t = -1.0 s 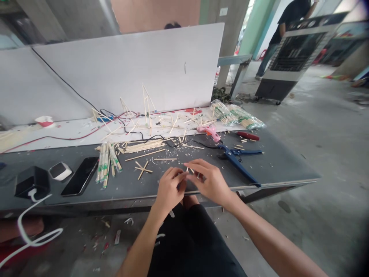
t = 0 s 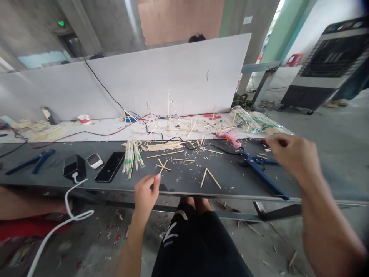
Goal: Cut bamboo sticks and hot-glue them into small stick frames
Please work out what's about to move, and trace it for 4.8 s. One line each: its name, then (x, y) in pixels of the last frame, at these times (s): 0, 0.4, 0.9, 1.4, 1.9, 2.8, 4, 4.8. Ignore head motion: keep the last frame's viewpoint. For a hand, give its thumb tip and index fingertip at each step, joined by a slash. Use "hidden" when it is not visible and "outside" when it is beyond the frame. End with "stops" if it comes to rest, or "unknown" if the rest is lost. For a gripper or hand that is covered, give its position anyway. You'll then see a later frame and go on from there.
blue-handled cutters: (257, 165) (257, 165) (257, 165) (257, 165) (257, 165) (257, 165) (259, 170) (220, 188)
thin bamboo stick: (183, 160) (183, 160) (188, 160) (198, 161) (205, 160) (208, 170) (205, 169) (213, 171)
star-shaped bamboo stick frame: (163, 166) (163, 166) (162, 166) (171, 166) stops
left hand: (160, 177)/(162, 181) (179, 170)/(184, 167) (180, 161)/(187, 159) (190, 163)/(197, 161) (192, 163)/(194, 166) (213, 172)/(216, 170) (201, 173)/(202, 173) (208, 174)/(211, 174)

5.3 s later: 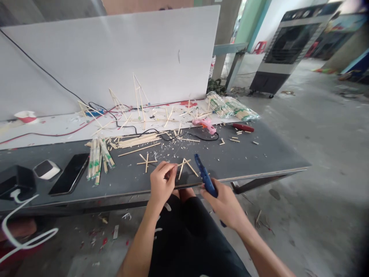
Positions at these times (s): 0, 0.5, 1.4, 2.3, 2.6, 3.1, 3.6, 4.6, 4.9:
blue-handled cutters: (206, 177) (223, 179) (221, 181) (217, 184) (213, 186) (202, 188) (196, 186) (197, 183) (198, 170)
thin bamboo stick: (180, 165) (182, 165) (181, 166) (181, 166) (181, 166) (184, 163) (185, 166) (187, 166) (188, 155)
left hand: (177, 167)/(180, 167) (178, 165)/(181, 167) (173, 166)/(181, 166) (172, 167)/(180, 167) (172, 166)/(180, 167) (175, 166)/(183, 165) (176, 169)/(184, 169) (179, 168)/(187, 169) (181, 158)/(187, 160)
right hand: (203, 188)/(203, 191) (219, 188)/(217, 189) (219, 190)/(217, 188) (215, 193)/(213, 192) (213, 195)/(209, 193) (200, 198)/(197, 196) (194, 195)/(191, 193) (197, 192)/(195, 195) (196, 178)/(198, 186)

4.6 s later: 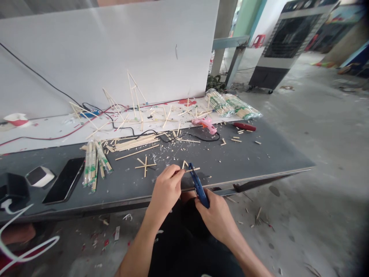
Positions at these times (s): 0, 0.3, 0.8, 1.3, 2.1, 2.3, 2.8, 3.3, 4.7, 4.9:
blue-handled cutters: (199, 188) (200, 174) (202, 166) (202, 166) (223, 151) (223, 153) (228, 154) stops
thin bamboo stick: (188, 171) (189, 159) (186, 155) (184, 158) (175, 150) (174, 145) (169, 149) stops
short bamboo piece: hidden hidden hidden hidden hidden hidden hidden (191, 164) (185, 170) (187, 170)
left hand: (180, 173)/(188, 174) (182, 162)/(188, 164) (180, 158)/(185, 164) (178, 162)/(182, 170) (169, 152)/(175, 154) (171, 148)/(176, 148) (180, 173)/(185, 171) (179, 173)/(185, 173) (181, 174)/(184, 174) (182, 174)/(183, 170)
right hand: (199, 198)/(197, 201) (198, 183)/(200, 191) (198, 174)/(205, 179) (197, 177)/(207, 182) (218, 160)/(231, 155) (219, 158)/(230, 148) (193, 161)/(192, 164) (193, 162)/(192, 164) (189, 168)/(186, 171) (197, 164)/(193, 162)

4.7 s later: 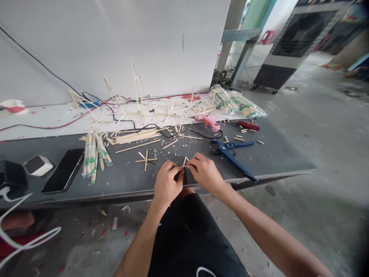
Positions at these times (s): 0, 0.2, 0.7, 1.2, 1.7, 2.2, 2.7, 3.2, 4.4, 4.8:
blue-handled cutters: (231, 152) (231, 152) (229, 152) (236, 151) (243, 156) stops
pink hot glue gun: (208, 121) (208, 121) (208, 121) (208, 121) (209, 119) (217, 114) (223, 145) (217, 156) (214, 157) (214, 157)
left hand: (182, 170)/(185, 170) (183, 170)/(185, 166) (174, 168)/(180, 163) (174, 166)/(178, 162) (185, 160)/(188, 159) (187, 164)/(190, 164) (187, 163)/(188, 166) (183, 159)/(183, 162) stops
right hand: (190, 165)/(187, 167) (200, 161)/(195, 159) (225, 158)/(228, 144) (233, 155)/(237, 144) (213, 123)/(220, 125) (213, 115)/(216, 123) (214, 155)/(216, 156) (209, 163)/(208, 159) (211, 165)/(216, 166) (211, 165)/(216, 167)

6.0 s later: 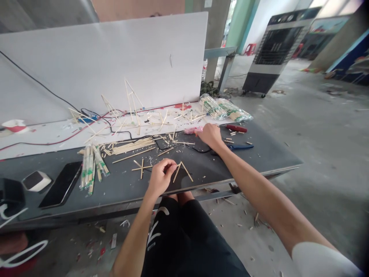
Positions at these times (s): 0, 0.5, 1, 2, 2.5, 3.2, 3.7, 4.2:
left hand: (176, 165)/(176, 168) (181, 168)/(181, 171) (181, 168)/(182, 171) (180, 169)/(184, 172) (174, 169)/(178, 167) (176, 175)/(179, 174) (177, 174)/(180, 171) (181, 169)/(185, 163)
right hand: (197, 131)/(202, 133) (189, 176)/(187, 173) (190, 175)/(186, 172) (190, 175)/(186, 175) (190, 175)/(187, 171) (185, 169)/(183, 173) (205, 135)/(208, 138) (201, 132)/(207, 135)

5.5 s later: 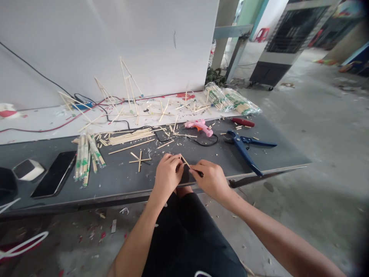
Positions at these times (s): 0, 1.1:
left hand: (182, 163)/(184, 166) (175, 169)/(178, 167)
right hand: (193, 170)/(189, 169) (205, 129)/(211, 135)

